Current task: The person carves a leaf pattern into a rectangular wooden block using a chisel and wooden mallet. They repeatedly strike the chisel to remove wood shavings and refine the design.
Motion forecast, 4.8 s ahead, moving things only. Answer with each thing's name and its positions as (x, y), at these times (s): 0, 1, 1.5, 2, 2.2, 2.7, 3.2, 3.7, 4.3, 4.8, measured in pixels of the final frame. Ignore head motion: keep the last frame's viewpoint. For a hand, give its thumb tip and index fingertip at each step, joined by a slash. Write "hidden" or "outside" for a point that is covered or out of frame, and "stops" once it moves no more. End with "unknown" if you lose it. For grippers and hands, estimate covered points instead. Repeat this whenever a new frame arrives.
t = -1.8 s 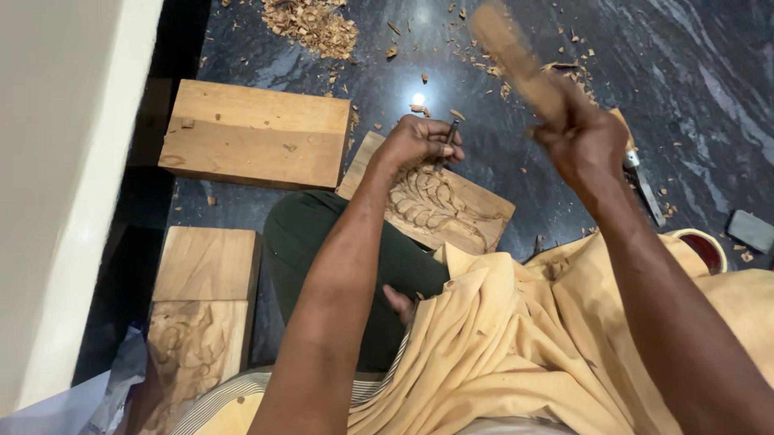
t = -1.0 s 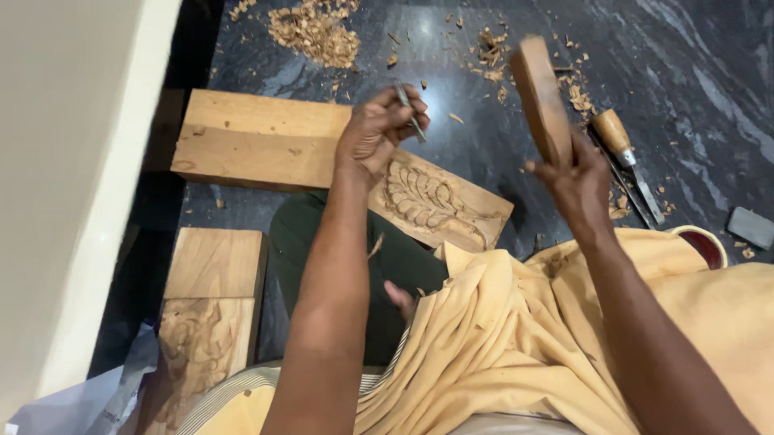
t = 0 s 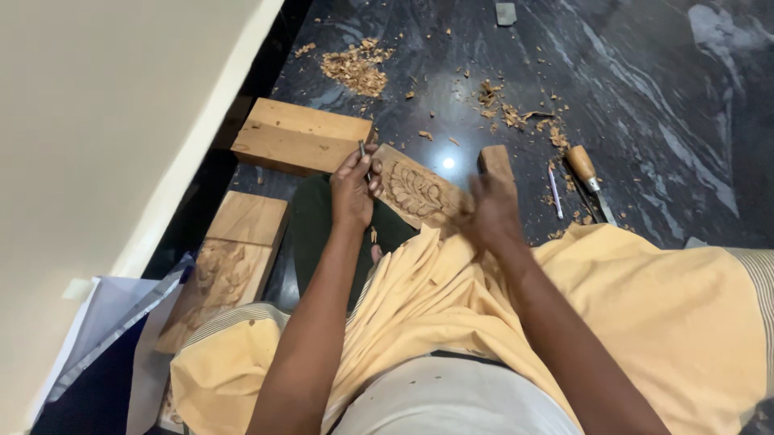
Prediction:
wooden mallet: (497, 175) (517, 193) (524, 201) stops
thin steel chisel: (365, 162) (358, 183) (362, 183) (361, 179) (362, 179) (364, 181) (362, 179) (358, 182) (304, 188) (264, 193)
leaf-carved wooden block: (417, 191) (417, 191) (425, 197) (453, 131) (499, 128) (470, 154) (473, 151) (464, 135) (520, 173) (484, 185)
left hand: (367, 158)/(374, 150) (359, 178)/(367, 167) (362, 179)/(372, 168) (361, 176)/(371, 165) (362, 176)/(372, 165) (366, 177)/(374, 165) (365, 175)/(373, 165) (367, 174)/(375, 168) (252, 173)/(250, 169) (274, 186)/(269, 200)
right hand: (455, 217)/(480, 179) (501, 202)/(504, 191) (426, 219)/(427, 178) (457, 152)/(467, 133) (545, 128)/(499, 117) (518, 144)/(461, 140) (519, 143)/(466, 139) (489, 154)/(476, 152) (559, 227)/(531, 190) (508, 258)/(507, 204)

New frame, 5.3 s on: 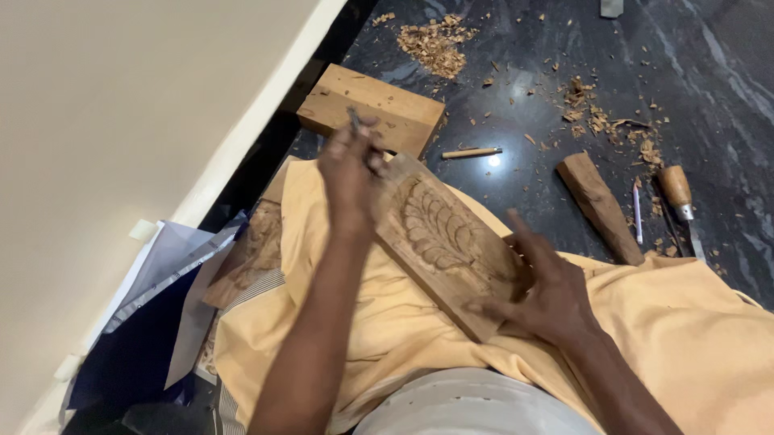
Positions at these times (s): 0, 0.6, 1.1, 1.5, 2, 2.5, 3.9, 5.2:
wooden mallet: (599, 208) (599, 208) (596, 200) (596, 201) (596, 208) (623, 190) (511, 142) (523, 155)
thin steel chisel: (360, 130) (375, 130) (413, 133) (411, 140) (431, 140) (435, 148) (450, 158) (461, 162)
left hand: (368, 129)/(378, 122) (379, 130)/(386, 116) (417, 124)/(419, 122) (415, 135)/(419, 131) (435, 137)/(437, 127) (442, 146)/(446, 139) (456, 160)/(462, 163) (465, 167)/(472, 171)
right hand: (467, 318)/(508, 220) (478, 325)/(507, 251) (587, 225)/(619, 206) (595, 236)/(618, 218) (591, 241)/(594, 240) (604, 228)/(606, 229) (528, 193)/(548, 135) (519, 208)/(550, 156)

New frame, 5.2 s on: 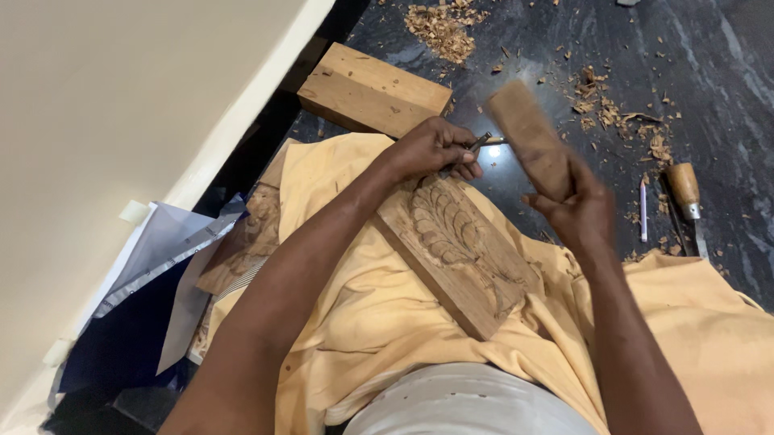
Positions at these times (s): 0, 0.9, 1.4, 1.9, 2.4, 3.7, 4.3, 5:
wooden mallet: (535, 145) (531, 160) (602, 143) (565, 124) (556, 136) (542, 59) (545, 61) (451, 114)
thin steel chisel: (468, 151) (466, 160) (459, 142) (466, 152) (463, 156) (431, 142) (405, 144) (414, 149)
left hand: (472, 156)/(479, 160) (471, 162)/(478, 166) (467, 142)/(471, 143) (470, 154)/(479, 156) (471, 157)/(480, 160) (440, 139)/(443, 134) (417, 144)/(417, 144) (421, 152)/(414, 155)
right hand: (526, 201)/(561, 148) (534, 208)/(565, 164) (566, 199)/(595, 180) (532, 184)/(567, 150) (528, 200)/(556, 159) (514, 138)/(554, 87) (531, 142)/(566, 90) (495, 142)/(499, 100)

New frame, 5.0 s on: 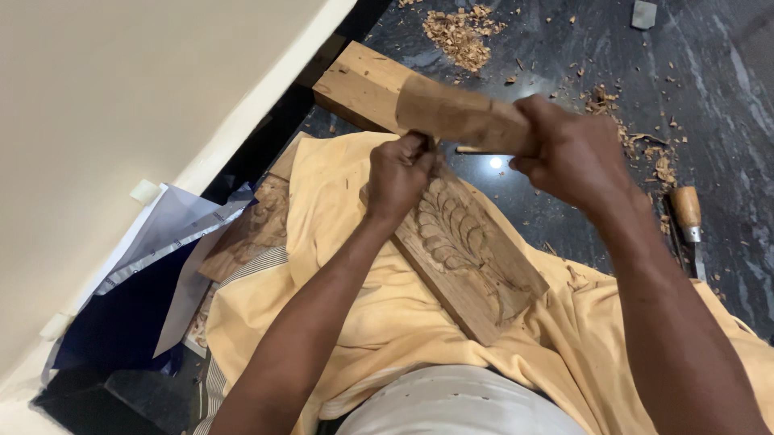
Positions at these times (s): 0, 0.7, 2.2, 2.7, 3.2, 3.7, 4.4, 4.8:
wooden mallet: (472, 118) (670, 49) (581, 54) (491, 64) (425, 146) (415, 103) (632, 81) (487, 72)
thin steel chisel: (431, 150) (417, 149) (416, 159) (408, 162) (406, 166) (405, 170) (399, 169) (406, 166)
left hand: (438, 153)/(430, 156) (426, 152)/(422, 156) (427, 164)/(420, 163) (416, 165)/(411, 169) (413, 165)/(412, 166) (411, 172)/(409, 177) (411, 171)/(404, 179) (415, 169)/(410, 174)
right hand: (512, 149)/(521, 108) (599, 111)/(660, 57) (528, 116)/(583, 77) (525, 121)/(572, 73) (502, 149)/(495, 134) (473, 132)/(482, 104) (571, 144)/(637, 106) (493, 136)/(532, 90)

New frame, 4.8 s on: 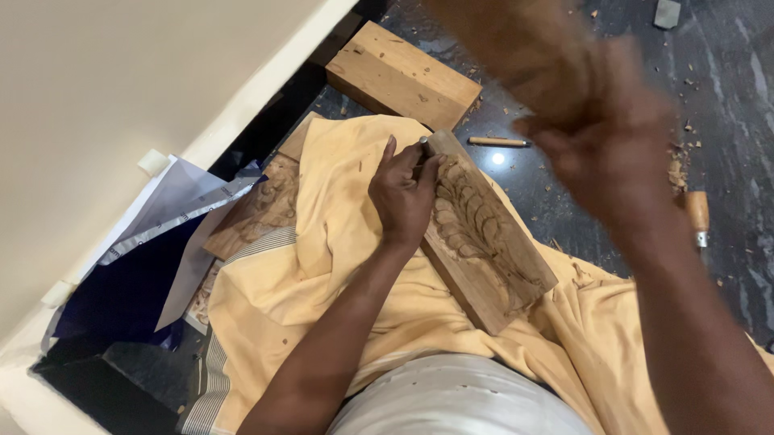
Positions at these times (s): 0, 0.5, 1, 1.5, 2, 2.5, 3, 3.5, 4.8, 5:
wooden mallet: (526, 54) (507, 79) (715, 46) (481, 113) (460, 117) (439, 120) (658, 134) (742, 204) (688, 195) (689, 196)
thin steel chisel: (427, 150) (412, 149) (426, 158) (423, 157) (419, 159) (423, 162) (435, 155) (457, 169) (444, 154) (457, 159)
left hand: (436, 154)/(430, 159) (426, 152)/(423, 162) (434, 159)/(427, 165) (429, 158)/(426, 160) (428, 162)/(420, 176) (431, 168)/(424, 172) (444, 160)/(437, 150) (461, 180)/(458, 163) (456, 164)/(446, 153) (466, 169)/(458, 154)
right hand: (525, 123)/(574, 76) (545, 138)/(568, 106) (615, 103)/(641, 79) (537, 148)/(548, 121) (654, 97)/(690, 82) (513, 144)/(517, 117) (593, 211)/(652, 192) (655, 263)/(721, 251) (614, 255)/(673, 258) (615, 258)/(675, 259)

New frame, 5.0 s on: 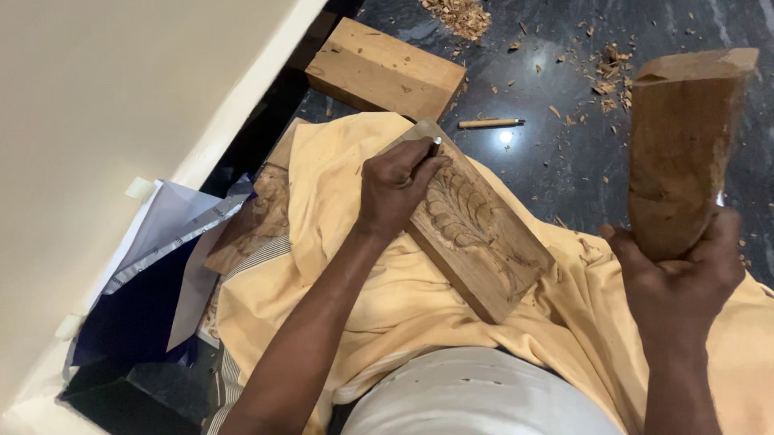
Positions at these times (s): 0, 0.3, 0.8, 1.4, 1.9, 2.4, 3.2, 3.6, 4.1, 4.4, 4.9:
wooden mallet: (681, 160) (732, 172) (578, 159) (617, 172) (620, 175) (628, 170) (623, 169) (619, 168) (645, 164) (662, 137) (607, 125)
thin steel chisel: (434, 150) (451, 157) (456, 160) (408, 130) (427, 135) (442, 145) (400, 116) (438, 133) (453, 133) (458, 135) (462, 150)
left hand: (444, 159)/(434, 144) (455, 169)/(452, 149) (444, 169)/(450, 156) (418, 130)/(414, 127) (434, 144)/(427, 139) (445, 161)/(442, 151) (407, 120)/(407, 120) (445, 144)/(438, 131) (461, 148)/(454, 132) (465, 153)/(461, 133) (461, 162)/(460, 146)
right hand: (610, 233)/(673, 228) (631, 207)/(692, 192) (571, 226)/(614, 207) (588, 235)/(641, 225) (589, 235)/(641, 226) (596, 231)/(649, 223) (588, 234)/(639, 228) (588, 232)/(638, 219) (598, 228)/(651, 224) (589, 216)/(647, 203) (556, 197)/(592, 178)

